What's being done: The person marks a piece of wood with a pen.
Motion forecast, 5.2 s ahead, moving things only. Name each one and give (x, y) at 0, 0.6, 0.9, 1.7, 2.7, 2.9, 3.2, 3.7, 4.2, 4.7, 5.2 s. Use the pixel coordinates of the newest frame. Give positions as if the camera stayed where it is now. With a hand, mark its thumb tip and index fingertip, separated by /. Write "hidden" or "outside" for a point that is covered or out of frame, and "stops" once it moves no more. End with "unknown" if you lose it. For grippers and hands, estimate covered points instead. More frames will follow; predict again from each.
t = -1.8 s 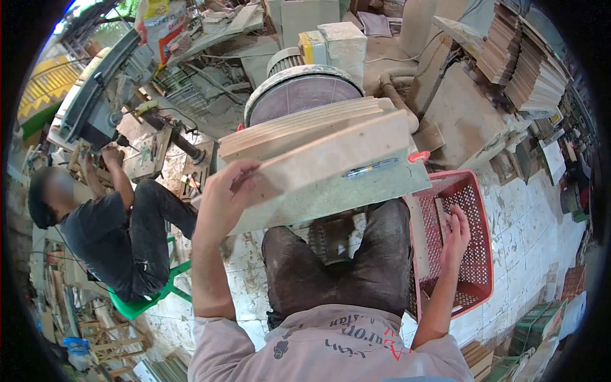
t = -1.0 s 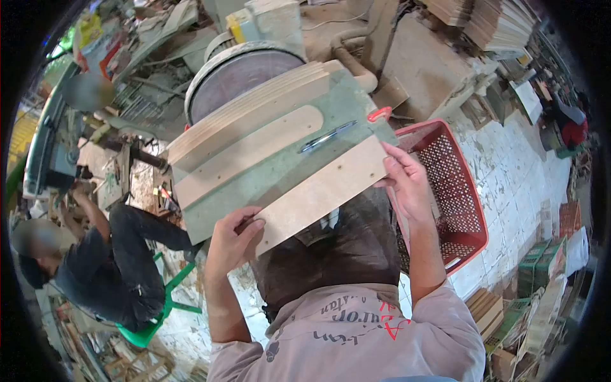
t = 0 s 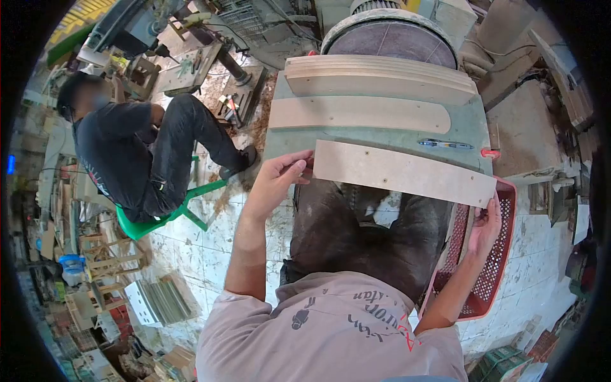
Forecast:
rectangular wooden plank with square ends: (409, 173) (362, 160) stops
wooden template with a rounded end: (361, 112) (361, 112) (361, 112) (382, 120) (359, 158) stops
left hand: (304, 162)/(311, 153) (259, 149)/(261, 144) (259, 124)/(258, 117) (270, 119)/(270, 117) (262, 154)/(260, 148) (274, 169)/(268, 132) (277, 173)/(288, 133) (276, 172)/(274, 125) (274, 169)/(265, 144) (274, 176)/(267, 140) (269, 170)/(275, 140)
right hand: (494, 201)/(492, 189) (465, 173)/(459, 165) (475, 141)/(474, 131) (469, 122)/(469, 115) (460, 159)/(454, 158) (448, 175)/(454, 153) (445, 187)/(447, 151) (452, 185)/(456, 155) (453, 183)/(457, 160) (451, 188)/(456, 159) (454, 184)/(451, 154)

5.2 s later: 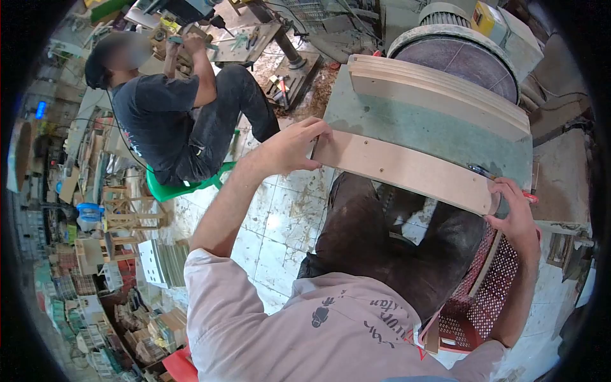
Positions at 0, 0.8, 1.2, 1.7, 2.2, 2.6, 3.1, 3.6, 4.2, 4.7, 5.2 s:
rectangular wooden plank with square ends: (409, 175) (416, 173) (414, 174) (412, 174) (413, 174) (416, 174) (420, 171) (422, 173) (426, 172) (435, 171) (441, 165)
wooden template with a rounded end: (409, 171) (416, 170) (415, 170) (412, 172) (413, 171) (416, 171) (421, 170) (423, 171) (436, 177) (444, 178) (448, 176)
left hand: (318, 165)/(329, 136) (316, 165)/(331, 135) (324, 170)/(330, 130) (313, 151)/(318, 140) (313, 151)/(319, 140) (315, 151)/(317, 139) (312, 151)/(318, 136) (311, 150)/(316, 135) (464, 205)/(480, 186) (461, 208)/(475, 188) (462, 207)/(479, 184)
right hand: (491, 220)/(496, 190) (491, 218)/(496, 191) (490, 220)/(497, 190) (502, 201)/(500, 198) (499, 202)/(498, 199) (498, 204)/(499, 199) (496, 201)/(495, 196) (496, 203)/(496, 195) (506, 198)/(504, 189) (505, 204)/(504, 196) (508, 184)/(508, 172)

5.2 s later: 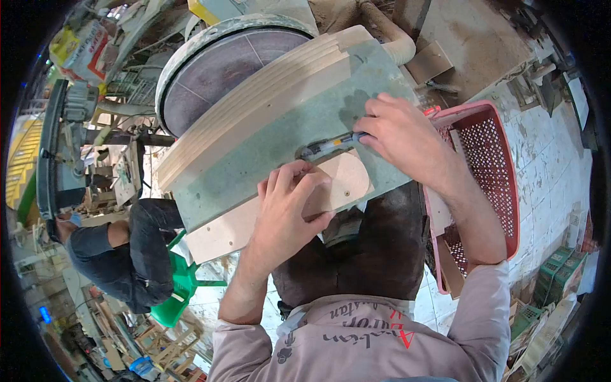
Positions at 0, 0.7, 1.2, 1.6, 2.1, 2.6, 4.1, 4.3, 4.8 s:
rectangular wooden plank with square ends: (258, 210) (280, 186) (279, 180) (277, 183) (277, 189) (279, 192) (278, 184) stops
wooden template with a rounded end: (277, 210) (294, 198) (297, 194) (291, 198) (287, 202) (285, 205) (292, 197) (293, 197) (298, 195)
ballpoint pen with grey grip: (336, 144) (420, 126) (423, 134) (412, 141) (401, 133) (395, 132) (418, 162) (419, 171) (425, 198)
left hand: (326, 215)/(323, 179) (346, 213)/(349, 175) (339, 214)/(345, 176) (341, 216)/(347, 174) (346, 217)/(350, 177) (345, 219)/(352, 179) (346, 217)/(349, 178) (346, 219)/(350, 178) (340, 215)/(349, 175)
right hand: (370, 136)/(360, 122) (396, 124)/(391, 116) (392, 129)/(391, 123) (375, 140)/(377, 135) (356, 140)/(365, 136) (352, 143)/(363, 135) (372, 156)/(383, 150) (377, 159)/(386, 156) (387, 190)/(398, 172)

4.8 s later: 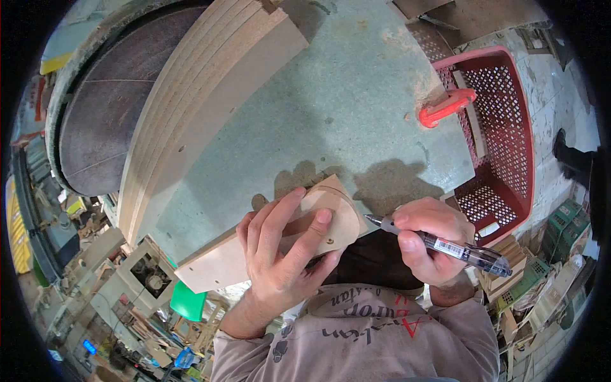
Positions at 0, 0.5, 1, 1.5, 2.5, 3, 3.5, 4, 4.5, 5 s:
ballpoint pen with grey grip: (440, 245) (432, 239) (426, 267) (428, 256) (426, 246) (423, 248) (412, 288) (420, 276) (418, 280) (420, 274)
right hand: (386, 241)/(403, 220) (376, 230)/(392, 208) (377, 246)/(390, 234) (375, 238)/(393, 221) (370, 227)/(385, 216) (371, 230)/(384, 216) (370, 266)/(382, 259) (377, 256)/(392, 247) (373, 262)/(389, 254) (371, 259)/(383, 250)

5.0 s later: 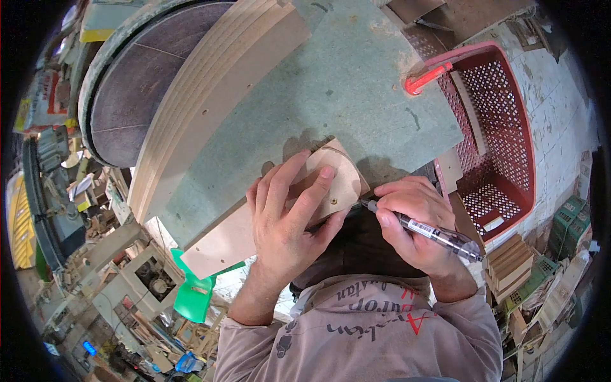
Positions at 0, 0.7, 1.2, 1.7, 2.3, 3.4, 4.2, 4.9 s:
rectangular wooden plank with square ends: (245, 203) (237, 208) (218, 285) (222, 262) (230, 249) (257, 221) (260, 254) (177, 271)
wooden template with a rounded end: (267, 215) (253, 224) (212, 282) (215, 258) (224, 245) (213, 182) (214, 171) (214, 171)
ballpoint pen with grey grip: (423, 229) (470, 227) (461, 196) (401, 174) (395, 198) (395, 212) (439, 260) (367, 312)
left hand: (334, 212)/(329, 175) (341, 209)/(325, 175) (175, 280)/(166, 269) (194, 273)/(188, 258) (196, 270)/(197, 259) (209, 232)/(190, 211) (269, 299)/(223, 255) (198, 345)/(141, 290)
right hand: (374, 219)/(385, 203) (445, 184)/(440, 162) (425, 172)/(425, 121) (363, 170)/(368, 128) (350, 185)/(360, 154) (365, 196)/(372, 161) (432, 244)/(437, 206) (331, 297)/(325, 295)

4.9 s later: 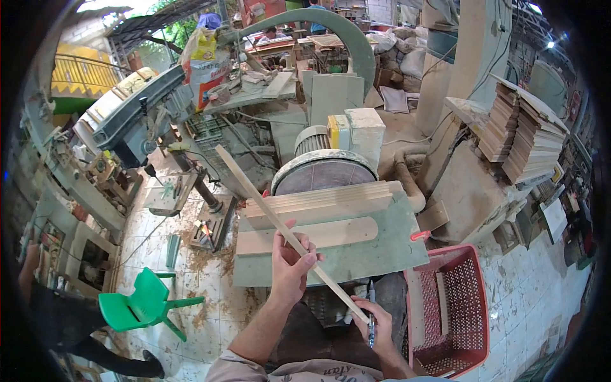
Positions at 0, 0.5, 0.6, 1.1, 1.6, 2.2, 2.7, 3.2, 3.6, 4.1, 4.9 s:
rectangular wooden plank with square ends: (294, 241) (299, 228) (301, 227) (302, 229) (301, 229) (311, 237) (376, 250) (474, 298) (450, 310) (446, 302) (445, 304)
ballpoint pen with grey grip: (371, 328) (381, 324) (384, 322) (386, 321) (385, 320) (404, 311) (456, 311) (487, 363) hidden hidden hidden
left hand: (315, 256)/(293, 221) (298, 247)/(292, 225) (295, 251)/(295, 231) (300, 252)/(303, 231) (298, 248)/(300, 229) (281, 242)/(289, 230) (345, 264)/(354, 257) (360, 263)/(363, 253) (360, 265)/(361, 263) (362, 267)/(358, 265) (360, 267)/(353, 265)
right hand: (350, 315)/(355, 302) (367, 308)/(368, 300) (369, 307)/(370, 298) (372, 307)/(372, 298) (371, 306)/(370, 297) (390, 296)/(390, 287) (454, 295)/(454, 284) (492, 347)/(492, 345) (459, 341)/(459, 342) (455, 326)/(453, 328) (459, 331)/(462, 334)

